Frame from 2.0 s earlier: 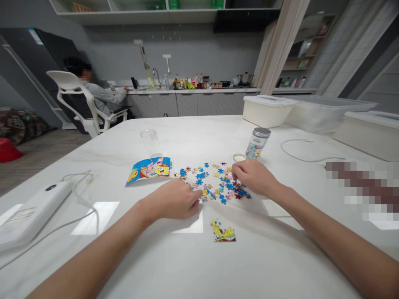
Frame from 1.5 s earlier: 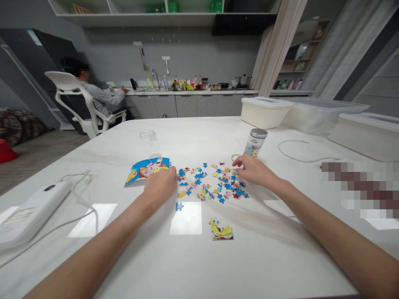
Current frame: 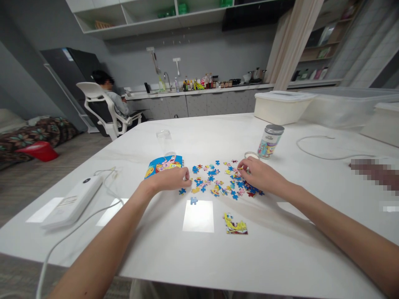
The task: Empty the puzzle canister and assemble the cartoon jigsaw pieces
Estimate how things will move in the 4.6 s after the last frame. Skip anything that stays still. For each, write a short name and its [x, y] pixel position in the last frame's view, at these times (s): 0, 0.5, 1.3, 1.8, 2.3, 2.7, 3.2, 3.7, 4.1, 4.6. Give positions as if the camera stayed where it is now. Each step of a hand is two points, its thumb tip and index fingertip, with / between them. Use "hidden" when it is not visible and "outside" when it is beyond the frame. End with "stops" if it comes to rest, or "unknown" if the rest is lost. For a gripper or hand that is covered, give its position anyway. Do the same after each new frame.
cartoon face jigsaw piece: [189, 180] [193, 178] [224, 178] [230, 199] [233, 216] [234, 218] stops
left hand: [189, 183]/[187, 182] [192, 183]/[187, 183] [224, 183]/[221, 182] [219, 223]/[224, 224] [224, 232]/[226, 232] [225, 230]/[222, 233] [225, 229]/[222, 234] [226, 229]/[225, 236] [224, 228]/[226, 234] [219, 219]/[222, 225]
right hand: [239, 170]/[238, 170] [237, 169]/[235, 170] [224, 175]/[223, 181] [230, 196]/[229, 198] [237, 210]/[232, 213] [238, 212]/[232, 216] [237, 213]/[233, 218] stops

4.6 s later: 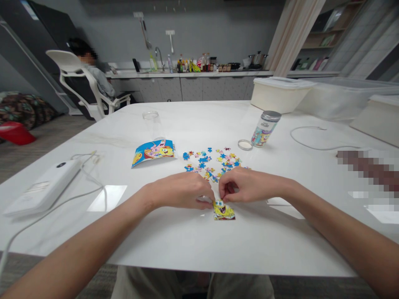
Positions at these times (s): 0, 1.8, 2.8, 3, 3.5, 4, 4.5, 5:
left hand: [207, 205]/[211, 211] [207, 203]/[208, 206] [206, 201]/[210, 204] [206, 202]/[207, 204] [215, 212]/[213, 203] [212, 212]/[208, 203] [211, 208]/[201, 202] [218, 222]/[206, 216]

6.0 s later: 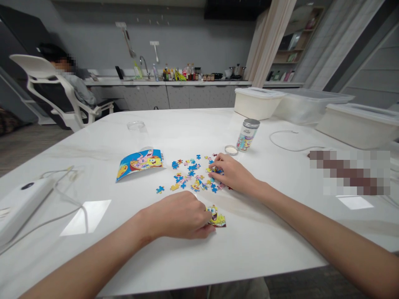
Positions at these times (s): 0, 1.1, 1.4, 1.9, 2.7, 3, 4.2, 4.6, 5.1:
yellow jigsaw piece: [209, 170] [207, 173] [209, 176] [220, 204] [221, 209] stops
left hand: [211, 228]/[196, 225] [211, 227]/[196, 224] [211, 226]/[196, 223] [203, 225]/[198, 220] [205, 226]/[197, 222] [206, 227]/[198, 222] [206, 225]/[199, 223] [205, 226]/[197, 222] [203, 224]/[197, 217]
right hand: [210, 173]/[208, 169] [211, 173]/[208, 171] [210, 173]/[208, 173] [223, 203]/[216, 204] [223, 206]/[217, 209] [224, 206]/[218, 210] [222, 208]/[219, 212] [225, 206]/[220, 210] [226, 213]/[223, 211]

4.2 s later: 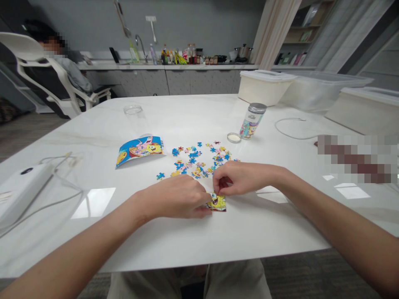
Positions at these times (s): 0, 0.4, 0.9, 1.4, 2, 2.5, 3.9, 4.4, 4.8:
left hand: [206, 211]/[200, 209] [206, 211]/[198, 207] [203, 210]/[197, 203] [205, 211]/[195, 205] [205, 211]/[195, 204] [200, 211]/[198, 201] [208, 217]/[209, 214] [208, 213]/[212, 210] [207, 212]/[210, 209]
right hand: [222, 194]/[220, 199] [226, 193]/[221, 196] [227, 199]/[224, 198] [224, 199]/[223, 197] [222, 195]/[220, 197] [225, 198]/[220, 196] [212, 159]/[227, 170] [215, 155]/[227, 167] [216, 155]/[229, 167]

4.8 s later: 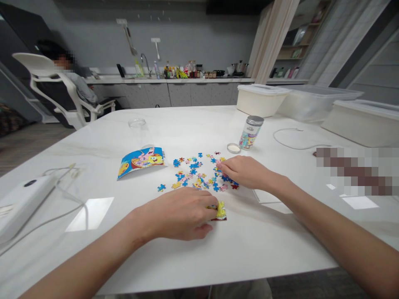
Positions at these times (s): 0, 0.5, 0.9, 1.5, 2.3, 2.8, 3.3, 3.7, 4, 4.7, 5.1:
right hand: [217, 166]/[230, 178] [223, 161]/[233, 173] [227, 165]/[237, 174] [232, 185]/[230, 185] [238, 163]/[243, 170] [230, 162]/[226, 160] [229, 161]/[223, 161] [218, 181]/[210, 166] [219, 177]/[210, 167] [219, 181]/[211, 168] [222, 170]/[214, 167]

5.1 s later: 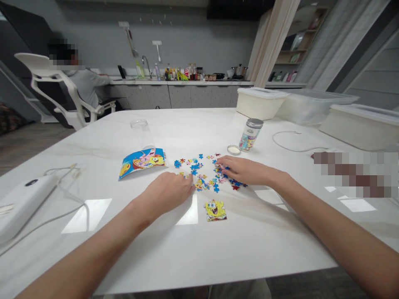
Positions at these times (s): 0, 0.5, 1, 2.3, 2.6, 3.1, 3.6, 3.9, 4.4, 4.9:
left hand: [190, 185]/[185, 184] [179, 179]/[176, 180] [165, 203]/[155, 194] [167, 169]/[172, 171] [169, 168]/[171, 170] [181, 162]/[182, 163] [176, 162]/[179, 164] [173, 163]/[179, 166] [179, 165]/[178, 167] [182, 164]/[180, 166]
right hand: [222, 171]/[214, 168] [230, 164]/[223, 163] [228, 165]/[224, 167] [236, 166]/[231, 166] stops

